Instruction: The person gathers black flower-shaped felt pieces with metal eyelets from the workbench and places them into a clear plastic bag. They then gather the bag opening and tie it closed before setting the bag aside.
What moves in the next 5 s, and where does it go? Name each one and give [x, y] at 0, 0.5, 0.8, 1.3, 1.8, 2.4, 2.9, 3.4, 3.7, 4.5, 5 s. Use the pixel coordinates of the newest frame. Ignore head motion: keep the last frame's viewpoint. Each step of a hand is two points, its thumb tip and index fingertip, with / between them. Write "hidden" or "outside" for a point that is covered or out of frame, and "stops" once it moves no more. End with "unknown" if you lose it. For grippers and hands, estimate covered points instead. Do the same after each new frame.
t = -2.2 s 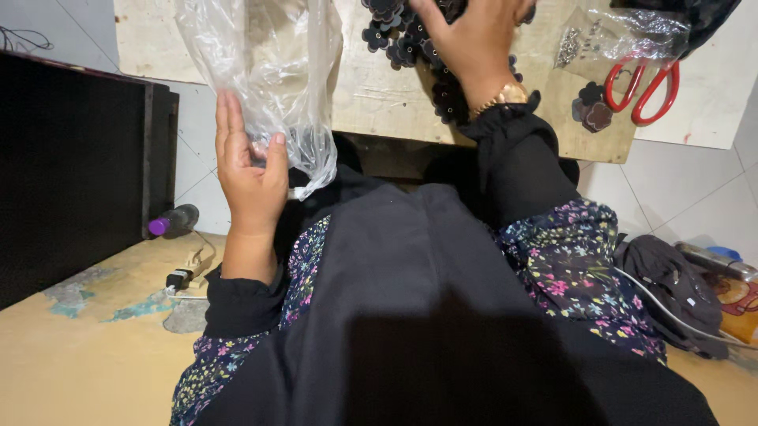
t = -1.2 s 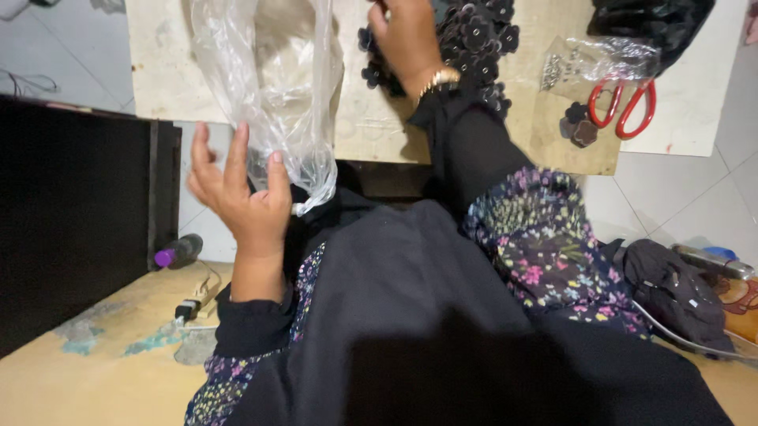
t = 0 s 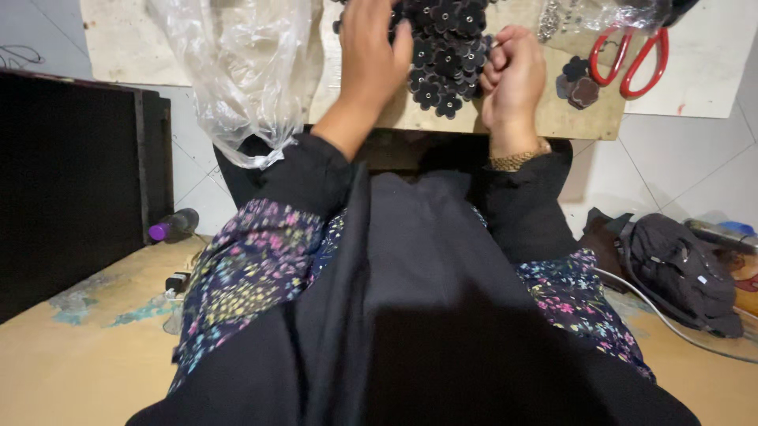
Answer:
pile of black felt flowers: [441, 35] [441, 35] [441, 35] [441, 35] [441, 35] [441, 35] [441, 35] [441, 35] [441, 35] [440, 62] [438, 64]
left hand: [405, 27]/outside outside outside/[394, 0] [374, 50]/[377, 36] [381, 70]/[389, 57] [379, 73]/[383, 63] [380, 73]/[385, 63] [390, 71]/[388, 58] [425, 90]/[404, 30] [418, 89]/[410, 37] [418, 89]/[405, 35]
right hand: [513, 40]/[505, 39] [488, 67]/[481, 61] [493, 52]/[488, 44] [478, 52]/[472, 50] [414, 75]/[416, 61] [399, 63]/[408, 57] [407, 62]/[411, 61] [511, 44]/[505, 47] [467, 31]/[479, 43] [458, 61]/[478, 52] [473, 60]/[469, 52]

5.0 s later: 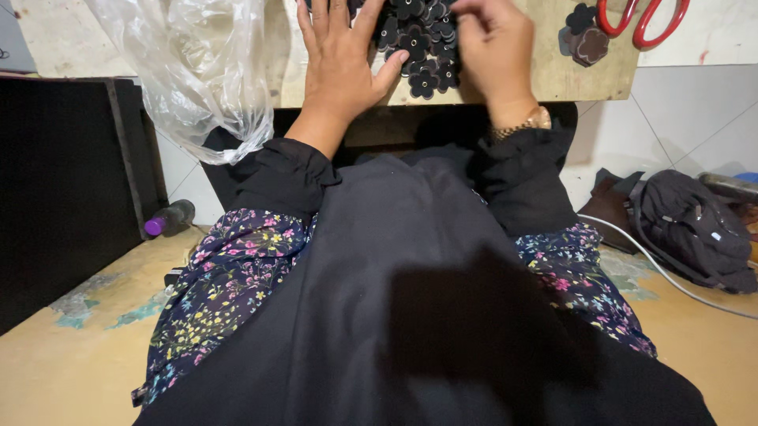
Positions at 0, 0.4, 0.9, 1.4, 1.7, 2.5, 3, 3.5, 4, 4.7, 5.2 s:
pile of black felt flowers: [422, 24] [418, 19] [432, 12] [425, 12] stops
left hand: [402, 55]/outside [410, 61]/outside [408, 58]/outside [402, 63]/[410, 11] [396, 63]/[402, 12] [392, 61]/[384, 31] [406, 73]/[404, 45] [402, 72]/[407, 34] [407, 74]/[407, 35] [202, 99]/[172, 55] [200, 104]/[181, 85]
right hand: [462, 15]/[458, 6] [429, 39]/[437, 7] [457, 34]/outside [473, 26]/[466, 19] [453, 36]/[451, 19] [429, 37]/[431, 32] [429, 45]/[440, 26] [426, 44]/[436, 32] [424, 41]/[432, 34] [514, 14]/[518, 1] [506, 23]/[508, 19]

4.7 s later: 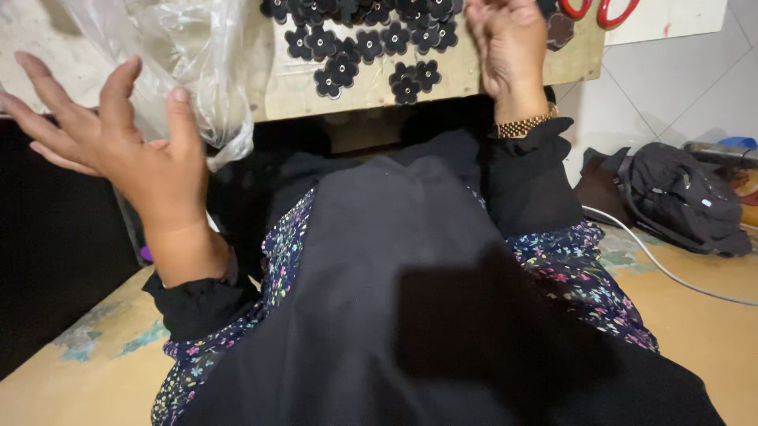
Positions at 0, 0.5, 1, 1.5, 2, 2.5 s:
clear plastic bag: [184, 59] [184, 59] [184, 59] [184, 59] [168, 41] [184, 62]
small stack of black felt flowers: [413, 80] [413, 80] [406, 78] [436, 32] [427, 36] [427, 39]
left hand: [179, 118]/[144, 78] [178, 124]/[157, 107] [191, 122]/[147, 92] [190, 118]/[145, 90] [204, 111]/[173, 88] [193, 115]/[181, 120]
right hand: [480, 4]/outside [474, 13]/[475, 9] [427, 78]/[431, 54] [446, 34]/[456, 27] [432, 42]/[441, 38] [431, 45]/[441, 37]

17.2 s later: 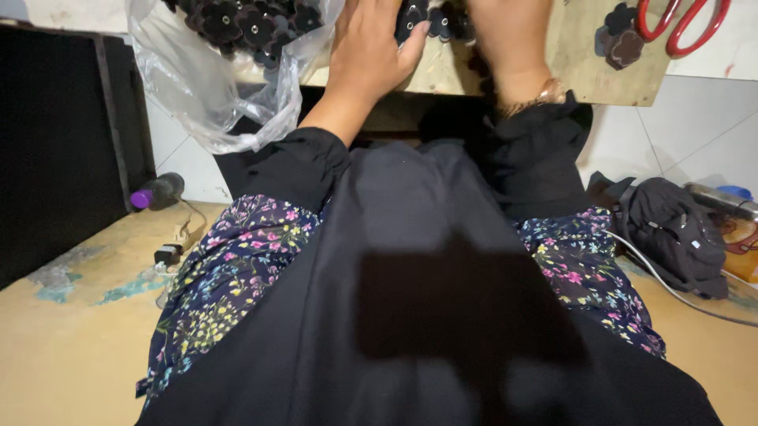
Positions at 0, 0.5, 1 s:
black felt flower with eyelet: [410, 24] [401, 17] outside
left hand: [422, 28]/outside [421, 11]/outside outside

